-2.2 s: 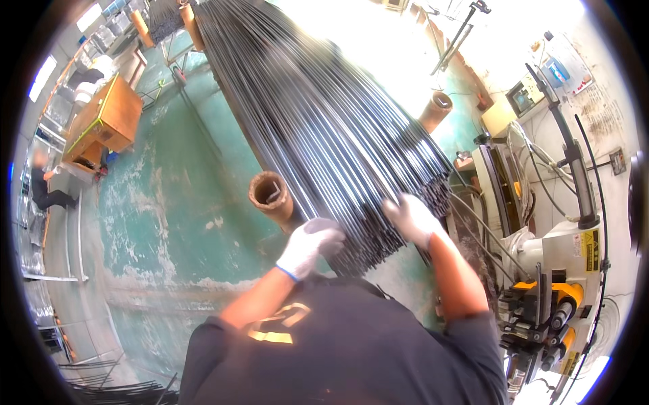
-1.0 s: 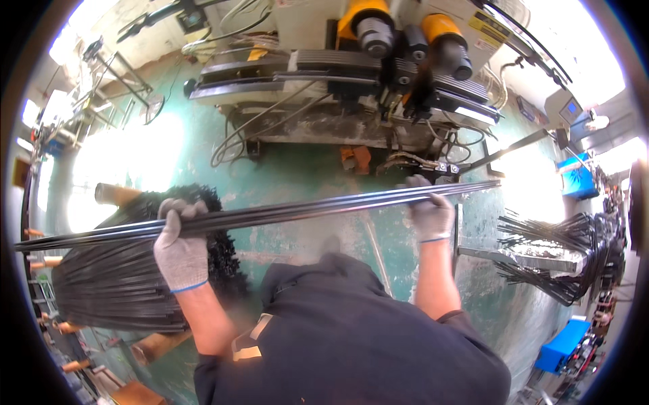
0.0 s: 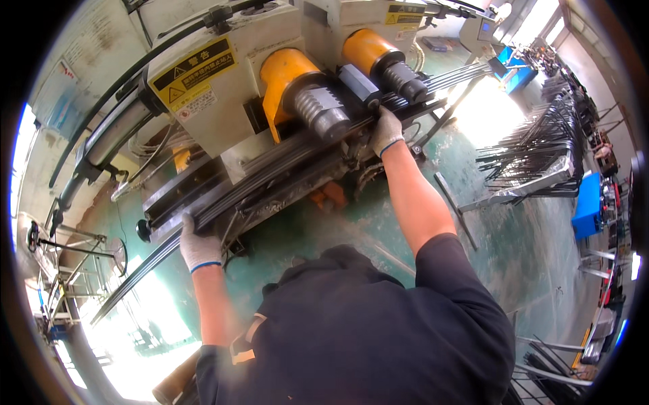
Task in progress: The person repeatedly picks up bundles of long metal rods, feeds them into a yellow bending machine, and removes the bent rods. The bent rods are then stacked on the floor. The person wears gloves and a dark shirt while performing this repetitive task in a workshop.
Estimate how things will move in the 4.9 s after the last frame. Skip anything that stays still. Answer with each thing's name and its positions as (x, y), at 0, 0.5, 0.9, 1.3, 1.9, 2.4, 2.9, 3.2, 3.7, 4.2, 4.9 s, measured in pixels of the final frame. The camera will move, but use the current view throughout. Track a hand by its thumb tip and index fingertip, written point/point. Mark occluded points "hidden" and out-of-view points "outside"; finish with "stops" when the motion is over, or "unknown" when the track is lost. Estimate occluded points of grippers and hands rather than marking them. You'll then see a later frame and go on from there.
bundle of black metal rods: (319, 145) (343, 129) (346, 129) (346, 128) (311, 149) (300, 142) (296, 153) (289, 156) (285, 156) (316, 145) (360, 168)
left hand: (184, 214)/(193, 207) (155, 235)/(162, 223) (171, 213)/(176, 206) (167, 217)/(174, 206) (169, 223)/(175, 210) (190, 208)/(199, 197) (104, 295)/(108, 286) (100, 292)/(101, 286) (101, 292)/(99, 287) (110, 296)/(110, 287) (195, 285)/(206, 276)
right hand: (375, 105)/(367, 105) (373, 101)/(364, 105) (375, 100)/(363, 106) (392, 113)/(374, 121) (392, 160)/(384, 162) (362, 169)/(360, 170) (342, 217)/(345, 226) (352, 220)/(354, 228) (342, 218)/(344, 229) (344, 226)/(345, 232) (359, 214)/(363, 218)

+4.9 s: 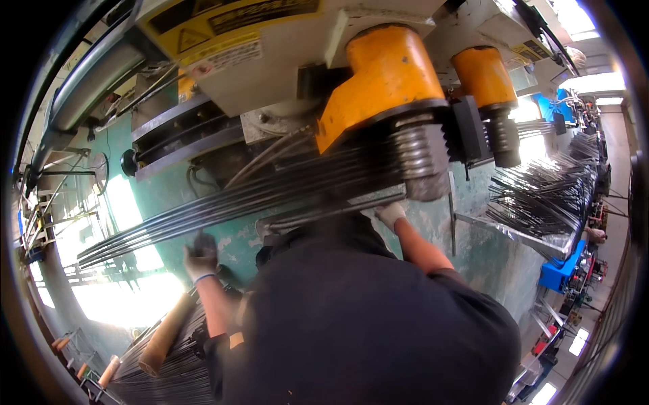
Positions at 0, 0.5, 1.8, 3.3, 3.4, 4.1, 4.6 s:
bundle of black metal rods: (385, 165) (385, 165) (385, 165) (375, 118) (375, 119) (373, 117) (374, 122)
left hand: (184, 246)/(197, 234) (233, 218)/(239, 210) (158, 132)/(172, 102) unknown
right hand: (376, 207)/(378, 210) (387, 187)/(388, 191) (405, 230)/(403, 229) (465, 122)/(470, 112) (465, 122)/(470, 112) (463, 121)/(466, 111) (454, 123)/(457, 114)

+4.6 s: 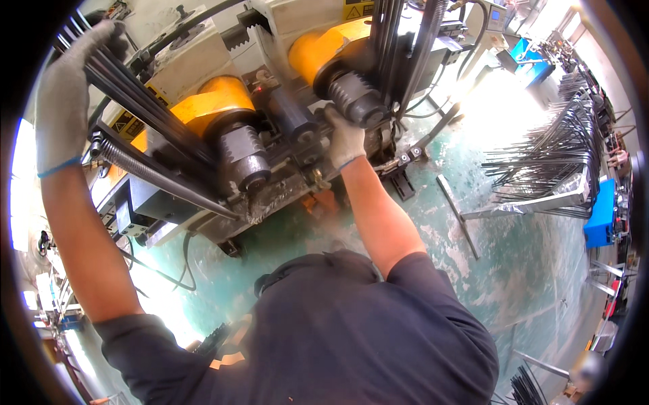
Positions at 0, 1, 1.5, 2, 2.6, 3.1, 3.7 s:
bundle of black metal rods: (286, 154) (283, 170) (285, 165) (419, 226) (575, 224) (570, 164) (564, 143)
left hand: (104, 32)/(119, 36) (97, 76)/(107, 79) (85, 97)/(96, 81) unknown
right hand: (325, 119)/(325, 110) (320, 129)/(319, 121) (322, 125)/(323, 119) (466, 198)/(464, 199) (591, 199)/(592, 200) (586, 171)/(591, 164) (587, 166)/(590, 158)

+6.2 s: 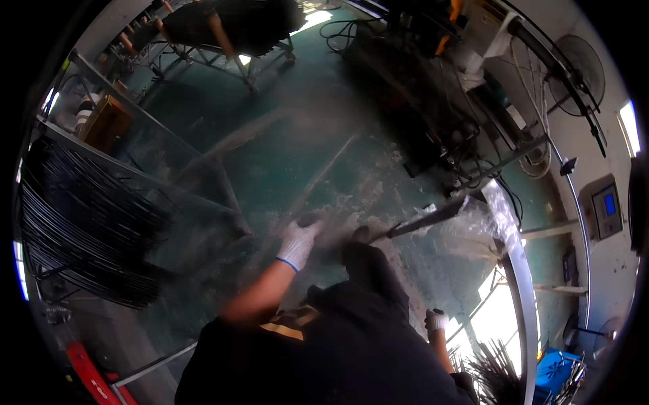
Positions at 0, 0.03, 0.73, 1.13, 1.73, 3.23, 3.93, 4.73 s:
bundle of black metal rods: hidden hidden hidden hidden hidden outside (244, 10) outside
left hand: (318, 220)/(319, 218) (317, 215)/(318, 213) (274, 106)/(275, 107) (241, 43)/(241, 43) (234, 32)/(234, 33) (233, 14)/(235, 14) (253, 4)/(254, 4) outside
right hand: (428, 310)/(431, 309) (425, 305)/(428, 304) (353, 102)/(359, 101) (301, 46)/(307, 45) (241, 9)/(250, 7) outside/(248, 1) (305, 24)/(307, 20) (389, 26)/(389, 25)

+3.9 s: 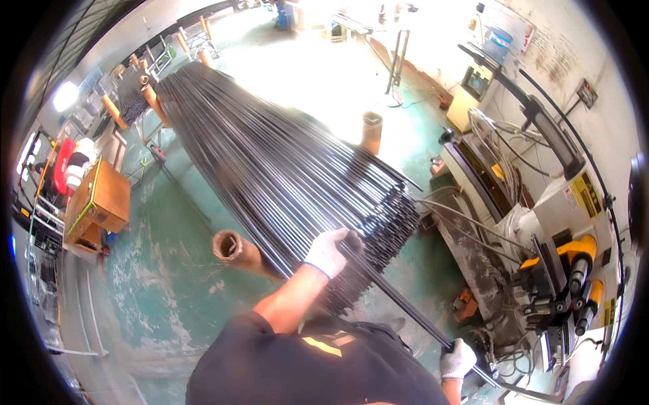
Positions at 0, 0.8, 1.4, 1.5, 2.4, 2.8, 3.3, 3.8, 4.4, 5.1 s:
bundle of black metal rods: (319, 228) (526, 298) (555, 282) (556, 285) (558, 299) (559, 300) (551, 277) (560, 266) (547, 269) (530, 316)
left hand: (345, 228)/(350, 230) (525, 212)/(529, 211) (517, 172)/(520, 179) (517, 177)/(520, 185) (524, 187)/(526, 193) (518, 180)/(523, 186) (530, 202)/(532, 210) (493, 149)/(498, 156) (429, 90)/(431, 93) (425, 109)/(423, 116)
right hand: (448, 346)/(455, 348) (529, 354)/(530, 350) (564, 327)/(564, 325) (565, 321)/(566, 318) (561, 309)/(559, 310) (565, 315)/(562, 312) (550, 321)/(556, 321) (524, 339)/(518, 342) (491, 333)/(485, 333) (490, 324)/(484, 326)

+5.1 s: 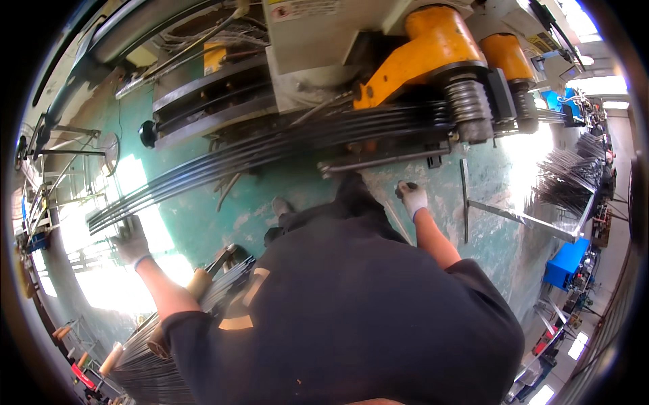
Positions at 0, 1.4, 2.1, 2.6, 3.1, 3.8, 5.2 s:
bundle of black metal rods: (431, 118) (456, 104) (449, 103) (443, 102) (436, 98) (436, 97) (440, 109)
left hand: (114, 235)/(122, 222) (201, 172)/(226, 143) (137, 112)/(141, 88) unknown
right hand: (402, 183)/(399, 188) (491, 127)/(483, 120) (459, 99)/(473, 87) (482, 96)/(475, 89) (472, 94)/(477, 86) (482, 96)/(481, 90) (472, 98)/(468, 92)

